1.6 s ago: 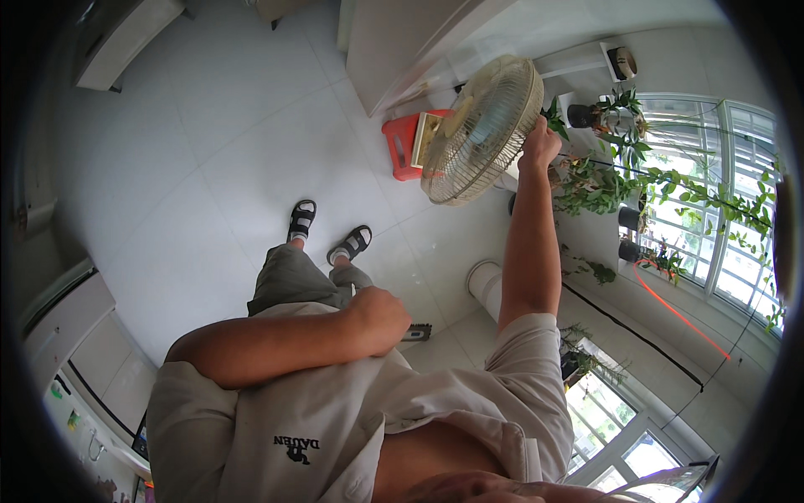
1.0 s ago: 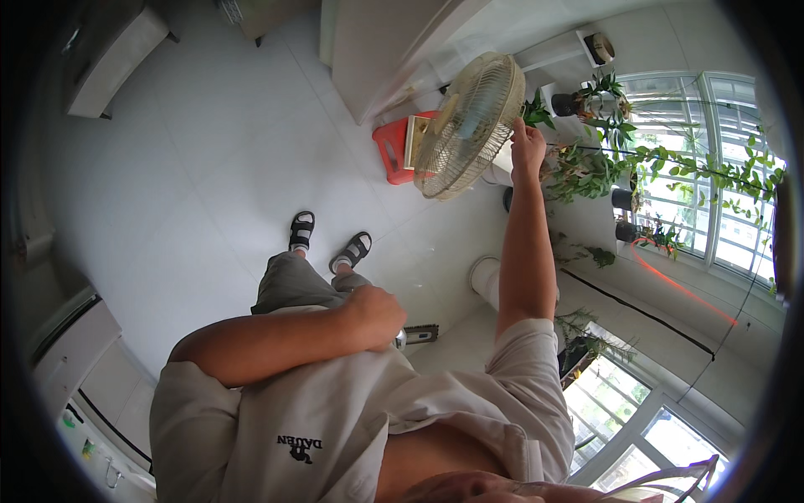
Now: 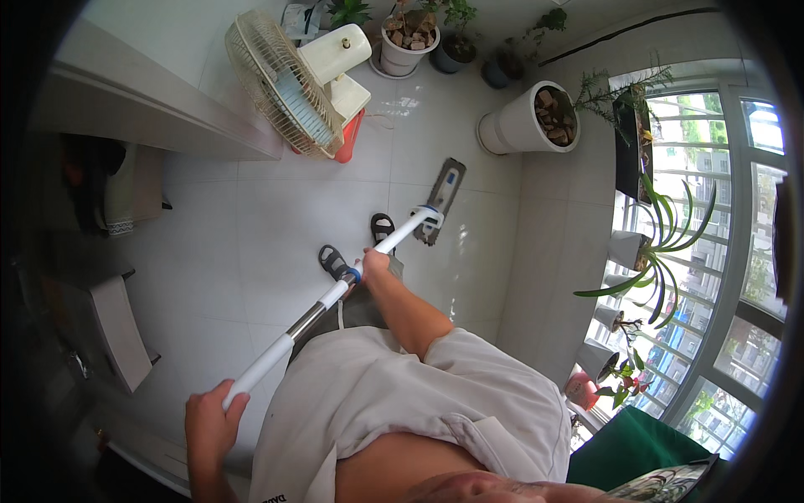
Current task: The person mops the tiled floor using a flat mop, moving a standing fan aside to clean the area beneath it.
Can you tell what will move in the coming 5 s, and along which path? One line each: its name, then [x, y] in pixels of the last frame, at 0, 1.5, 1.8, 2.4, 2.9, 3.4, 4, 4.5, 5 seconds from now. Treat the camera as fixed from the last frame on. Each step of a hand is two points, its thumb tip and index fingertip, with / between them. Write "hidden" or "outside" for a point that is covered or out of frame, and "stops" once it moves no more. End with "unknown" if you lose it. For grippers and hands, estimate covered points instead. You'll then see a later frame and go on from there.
flat mop with white handle: [342, 287] [436, 142] [420, 163] [434, 123] [438, 135] [433, 136] [425, 155] [423, 152] [415, 134]
left hand: [243, 409]/[233, 403] [409, 233]/[396, 219] [376, 262]/[359, 242] [390, 202]/[377, 184] [399, 233]/[386, 215] [389, 226]/[380, 210] [373, 258]/[367, 245] [357, 252]/[351, 230] [333, 216]/[331, 193]
right hand: [359, 247]/[365, 252] [437, 116]/[440, 121] [422, 143]/[427, 147] [436, 110]/[438, 115] [437, 117]/[440, 123] [433, 119]/[437, 125] [429, 130]/[432, 135] [429, 128]/[432, 132] [428, 115]/[430, 120]

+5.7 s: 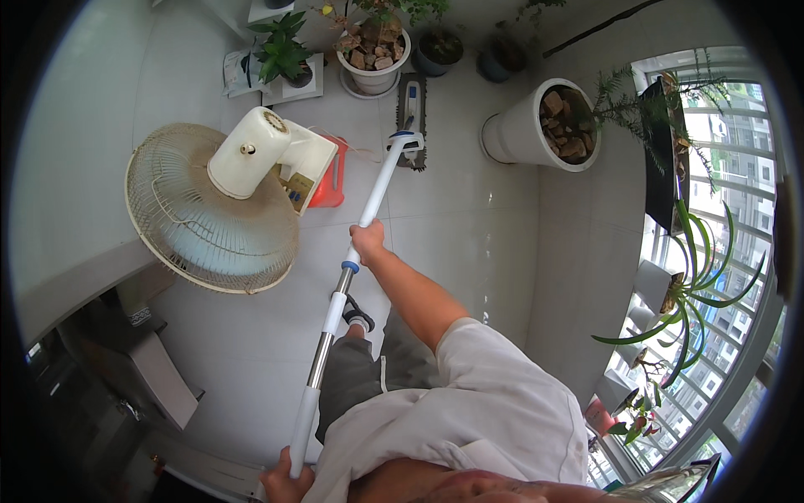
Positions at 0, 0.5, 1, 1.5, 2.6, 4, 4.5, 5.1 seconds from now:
flat mop with white handle: [350, 267] [361, 264] [356, 272] [359, 316] [349, 331] [399, 326] [294, 391] [391, 360]
left hand: [303, 468]/[292, 454] [317, 463]/[310, 450] [322, 468]/[317, 455] [314, 487]/[304, 477] [333, 496]/[327, 485] [321, 466]/[320, 452] outside/[244, 500] [303, 445]/[302, 438]
right hand: [352, 231]/[362, 227] [362, 226]/[374, 220] [358, 235]/[369, 229] [358, 280]/[373, 272] [351, 290]/[363, 282] [414, 276]/[421, 275] [305, 355]/[317, 350] [425, 301]/[428, 304]

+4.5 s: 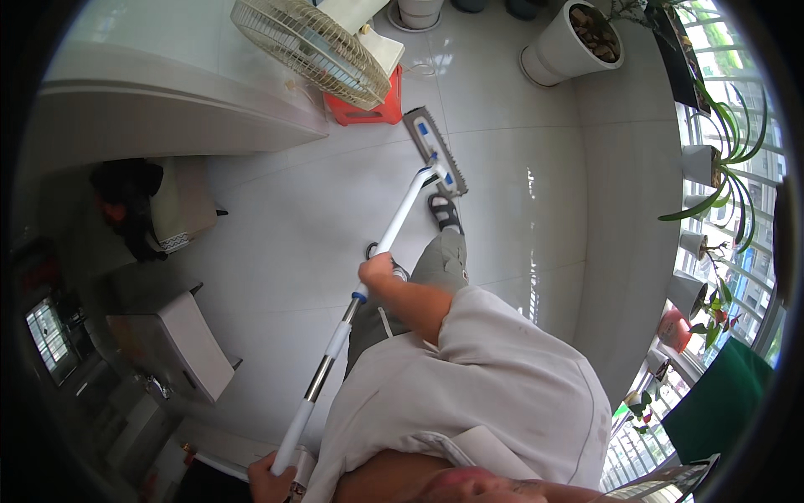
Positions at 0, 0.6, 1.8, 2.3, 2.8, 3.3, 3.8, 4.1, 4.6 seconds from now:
flat mop with white handle: [359, 297] [473, 239] [224, 345] [411, 329] [277, 361] [192, 364] [402, 359] [334, 379] [226, 409]
left hand: [291, 468]/[285, 457] [378, 343]/[377, 335] [164, 461]/[156, 456] [331, 412]/[328, 405] [234, 448]/[230, 442] [149, 456]/[143, 452] [315, 421]/[315, 421] [255, 433]/[253, 430] [191, 486]/[185, 481]
right hand: [369, 264]/[381, 261] [492, 196]/[494, 203] [234, 297]/[240, 296] [429, 280]/[434, 279] [291, 320]/[305, 318] [199, 334]/[212, 328] [423, 314]/[428, 314] [353, 344]/[356, 345] [227, 385]/[236, 378]

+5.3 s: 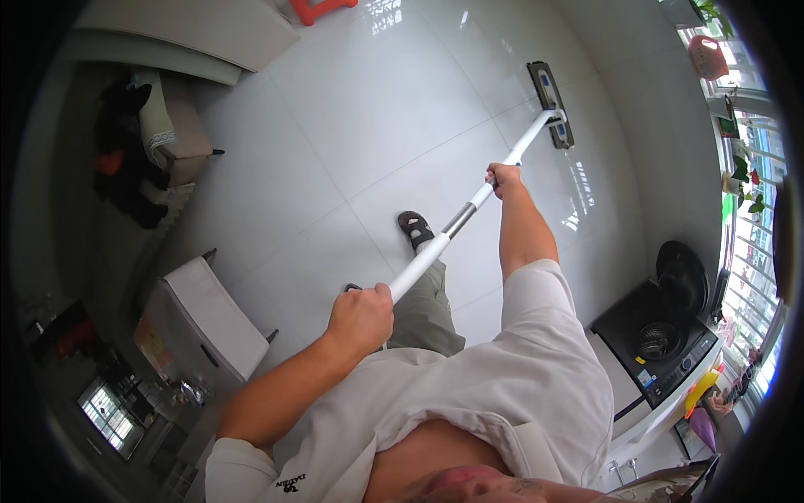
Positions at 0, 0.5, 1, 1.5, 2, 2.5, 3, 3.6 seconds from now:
flat mop with white handle: [480, 197] [337, 299] [247, 368] [437, 293] [371, 353] [269, 414] [383, 366] [389, 372]
left hand: [377, 310]/[371, 304] [265, 413]/[261, 408] [207, 474]/[200, 469] [344, 402]/[342, 401] [299, 442]/[298, 437] outside/[235, 498] [296, 466]/[294, 469] [306, 447]/[304, 444]
right hand: [482, 167]/[489, 167] [360, 253]/[360, 258] [253, 334]/[268, 325] [445, 242]/[451, 241] [384, 312]/[398, 308] [268, 370]/[275, 364] [408, 303]/[412, 301] [396, 332]/[410, 330]

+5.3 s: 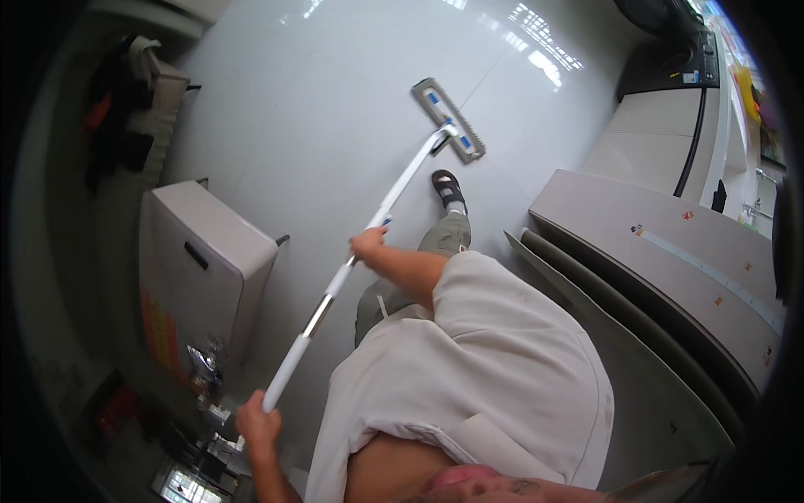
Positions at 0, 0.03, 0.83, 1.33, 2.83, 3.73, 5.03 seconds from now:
flat mop with white handle: [342, 274] [331, 286] [471, 182] [378, 279] [353, 358] [412, 339] [517, 357]
left hand: [271, 413]/[264, 404] [264, 426]/[257, 417] [400, 319]/[393, 308] [303, 400]/[295, 393] [302, 458]/[296, 454] [330, 454]/[320, 450] [453, 445]/[461, 432]
right hand: [356, 232]/[362, 237] [346, 240]/[349, 248] [467, 151]/[477, 151] [390, 239]/[408, 234] [361, 319]/[379, 310] [414, 291]/[426, 289] [518, 310]/[519, 312]

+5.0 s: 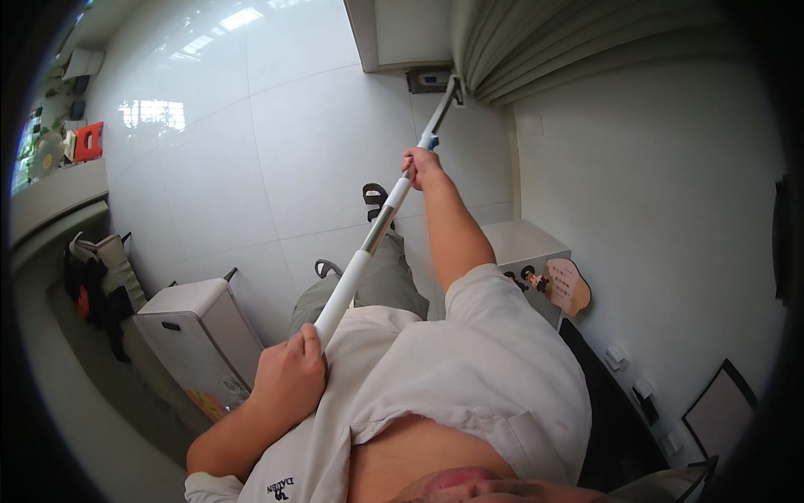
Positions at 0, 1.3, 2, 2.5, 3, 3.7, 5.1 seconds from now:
flat mop with white handle: [397, 195] [313, 305] [280, 315] [305, 303] [208, 344] [165, 253] [155, 292]
left hand: [317, 357]/[308, 331] [263, 425]/[251, 423] [241, 445]/[236, 441] [248, 393]/[243, 393] [232, 439]/[228, 441] [154, 368]/[149, 367] [156, 367]/[163, 367]
right hand: [406, 153]/[411, 154] [331, 260]/[339, 256] [299, 258]/[303, 255] [342, 251]/[345, 250] [211, 298]/[213, 295] [192, 204]/[196, 202] [166, 267]/[168, 263]

